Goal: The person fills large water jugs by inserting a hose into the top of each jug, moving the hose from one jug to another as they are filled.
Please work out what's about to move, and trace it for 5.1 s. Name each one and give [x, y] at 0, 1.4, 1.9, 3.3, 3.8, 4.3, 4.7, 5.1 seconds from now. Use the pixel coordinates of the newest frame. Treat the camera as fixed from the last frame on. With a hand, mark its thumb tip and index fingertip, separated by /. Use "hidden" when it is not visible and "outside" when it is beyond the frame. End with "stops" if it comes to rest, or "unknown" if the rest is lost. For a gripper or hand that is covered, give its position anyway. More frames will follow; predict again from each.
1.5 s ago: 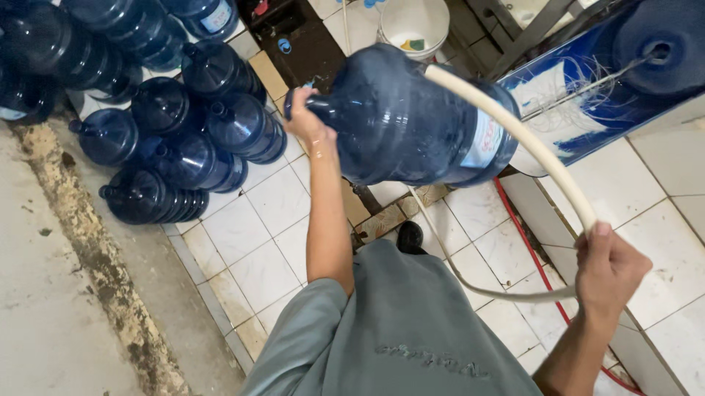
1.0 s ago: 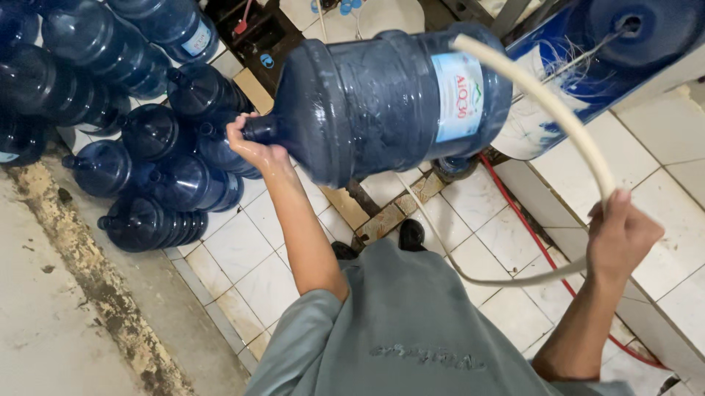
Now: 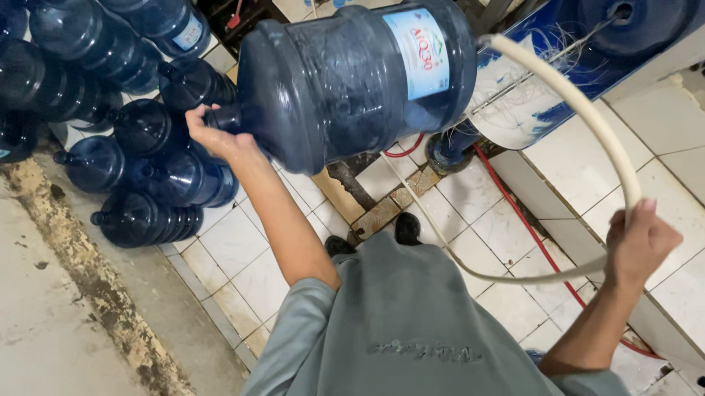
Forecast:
large blue water jug with label: [352, 86] [366, 105] [374, 117] [240, 128] [187, 125] [151, 124] [129, 122] [116, 108]
cream water hose: [604, 134] [519, 111] [488, 85] [466, 154] [420, 109] [381, 90] [373, 106] [401, 148]
left hand: [197, 107]/[203, 109] [456, 147]/[450, 127] [463, 162]/[460, 144] [165, 89]/[153, 97] unknown
right hand: [651, 197]/[613, 228] [585, 157]/[560, 195] [547, 124]/[528, 163] [512, 185]/[504, 213] [452, 143]/[448, 177] [402, 117]/[403, 153] [390, 134]/[385, 164] [410, 191]/[397, 212]

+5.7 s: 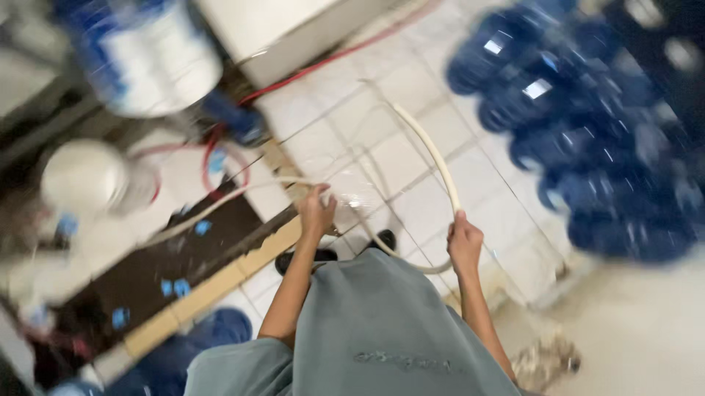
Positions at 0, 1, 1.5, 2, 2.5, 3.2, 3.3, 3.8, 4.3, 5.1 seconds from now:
cream water hose: [443, 167] [589, 83] [588, 88] [576, 109] [536, 141] [480, 102] [458, 112] [296, 178] [167, 236] [176, 219]
large blue water jug: [487, 57] [487, 57] [487, 57] [507, 56] [458, 106] [316, 137] [292, 161] [215, 233] [186, 263] [175, 279]
left hand: [331, 198]/[325, 187] [449, 113]/[446, 106] [516, 79]/[520, 47] [543, 56]/[536, 35] [500, 69]/[476, 67] [331, 119]/[311, 127] [305, 141]/[282, 149] [191, 232]/[170, 250] [150, 285]/[125, 311] [115, 311]/[97, 338]
right hand: [461, 214]/[450, 238] [578, 120]/[555, 135] [579, 129]/[561, 139] [579, 151]/[563, 163] [572, 181]/[565, 201] [572, 130]/[575, 156] [558, 125]/[562, 153] [372, 138]/[381, 142] [221, 180]/[233, 173] [233, 171]/[250, 163]

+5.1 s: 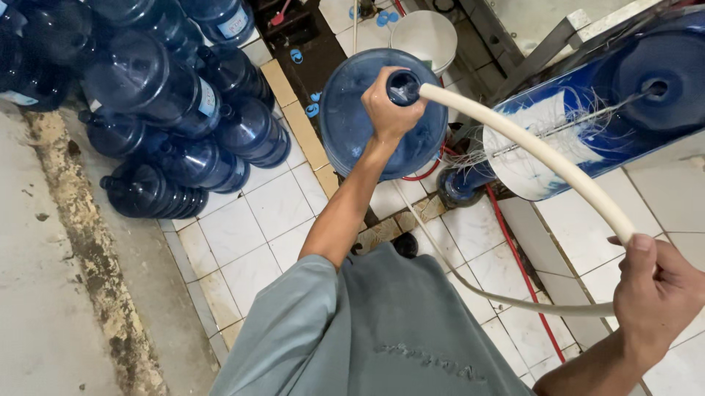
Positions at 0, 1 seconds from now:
cream water hose: [556, 163] [539, 176]
left hand: [425, 87]/[407, 73] [304, 74]/[298, 68]
right hand: [644, 231]/[624, 236] [617, 233]/[588, 244]

